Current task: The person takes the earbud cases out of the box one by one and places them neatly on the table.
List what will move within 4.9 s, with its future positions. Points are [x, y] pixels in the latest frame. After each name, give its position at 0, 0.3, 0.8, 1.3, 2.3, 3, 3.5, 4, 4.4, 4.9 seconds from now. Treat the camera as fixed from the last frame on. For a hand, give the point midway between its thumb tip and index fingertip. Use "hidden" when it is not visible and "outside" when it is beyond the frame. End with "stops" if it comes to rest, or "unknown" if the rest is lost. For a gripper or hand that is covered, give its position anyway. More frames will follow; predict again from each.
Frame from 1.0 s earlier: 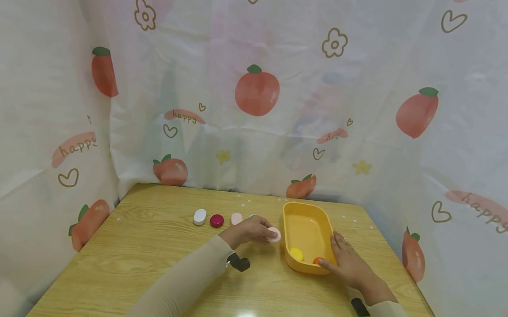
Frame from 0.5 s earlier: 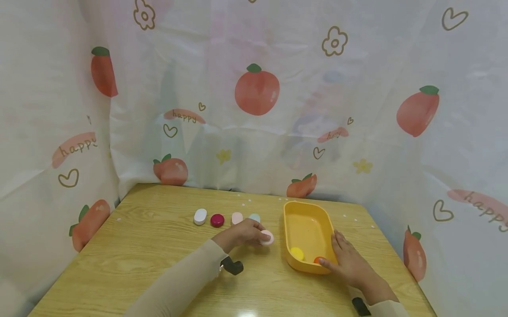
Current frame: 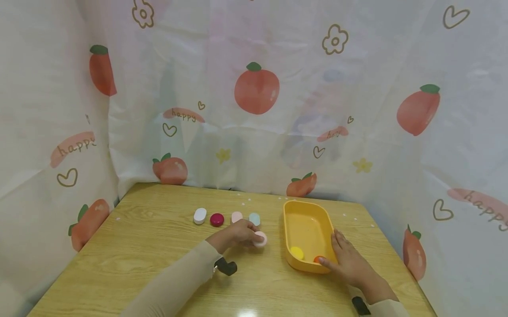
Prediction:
left hand: [270, 237] [267, 239] [267, 242] [267, 242] [266, 244] [265, 243] [268, 235] [278, 230] [289, 228] [303, 226]

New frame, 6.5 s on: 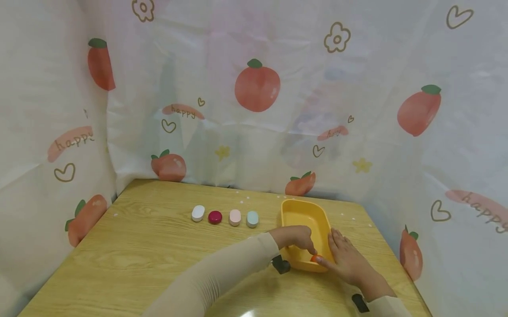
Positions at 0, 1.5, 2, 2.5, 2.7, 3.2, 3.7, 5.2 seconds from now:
round yellow earbud case: hidden hidden hidden hidden [314, 253] [314, 249] [311, 243] [288, 233]

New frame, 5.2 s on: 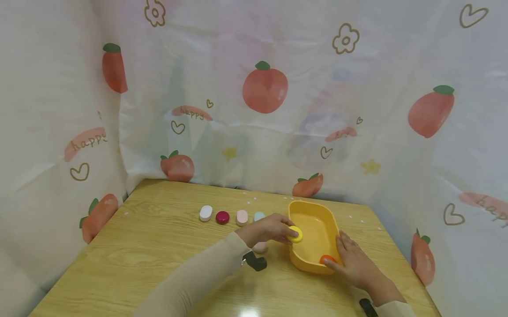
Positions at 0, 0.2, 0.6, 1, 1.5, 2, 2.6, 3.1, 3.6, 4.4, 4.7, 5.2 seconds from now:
round yellow earbud case: [295, 234] [287, 234] [277, 231] [267, 227] [257, 226] [245, 224] [240, 231] [239, 237] [238, 240] stops
left hand: [306, 233] [299, 232] [288, 229] [278, 225] [268, 224] [255, 221] [251, 228] [251, 236] stops

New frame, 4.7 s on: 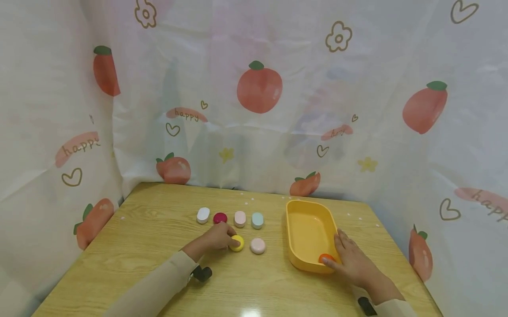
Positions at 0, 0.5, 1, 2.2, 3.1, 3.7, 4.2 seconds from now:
left hand: [248, 240] [248, 240] [246, 230] [269, 219] [294, 219] [306, 220] [319, 225]

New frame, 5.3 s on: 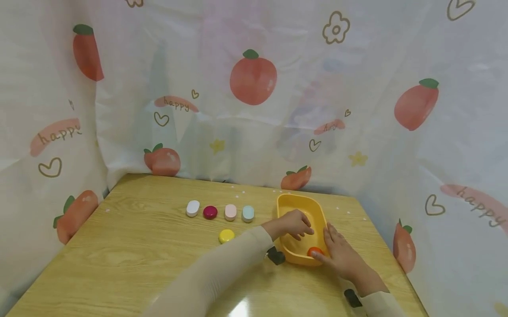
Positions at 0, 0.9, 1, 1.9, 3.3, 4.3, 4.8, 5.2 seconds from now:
round orange earbud case: [315, 252] [315, 252] [315, 252] [314, 252] hidden [317, 245] [313, 239] [310, 236]
left hand: [320, 231] [327, 237] [327, 238] [327, 251] unknown

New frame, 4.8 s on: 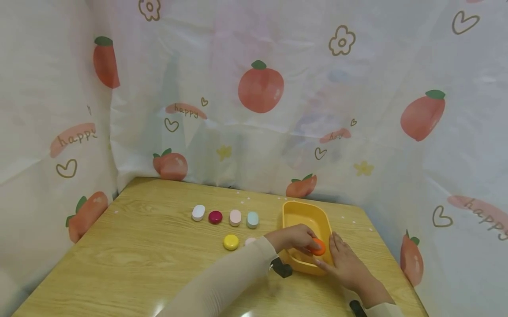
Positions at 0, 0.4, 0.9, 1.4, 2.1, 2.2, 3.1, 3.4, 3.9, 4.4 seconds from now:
round orange earbud case: [317, 247] [314, 243] [311, 240] [307, 238] [296, 233] [294, 232] [272, 231] [263, 231] [253, 230] [239, 230]
left hand: [328, 247] [324, 243] [322, 238] [318, 236] [307, 231] [305, 230] [283, 229] [274, 229] [264, 228] [250, 228]

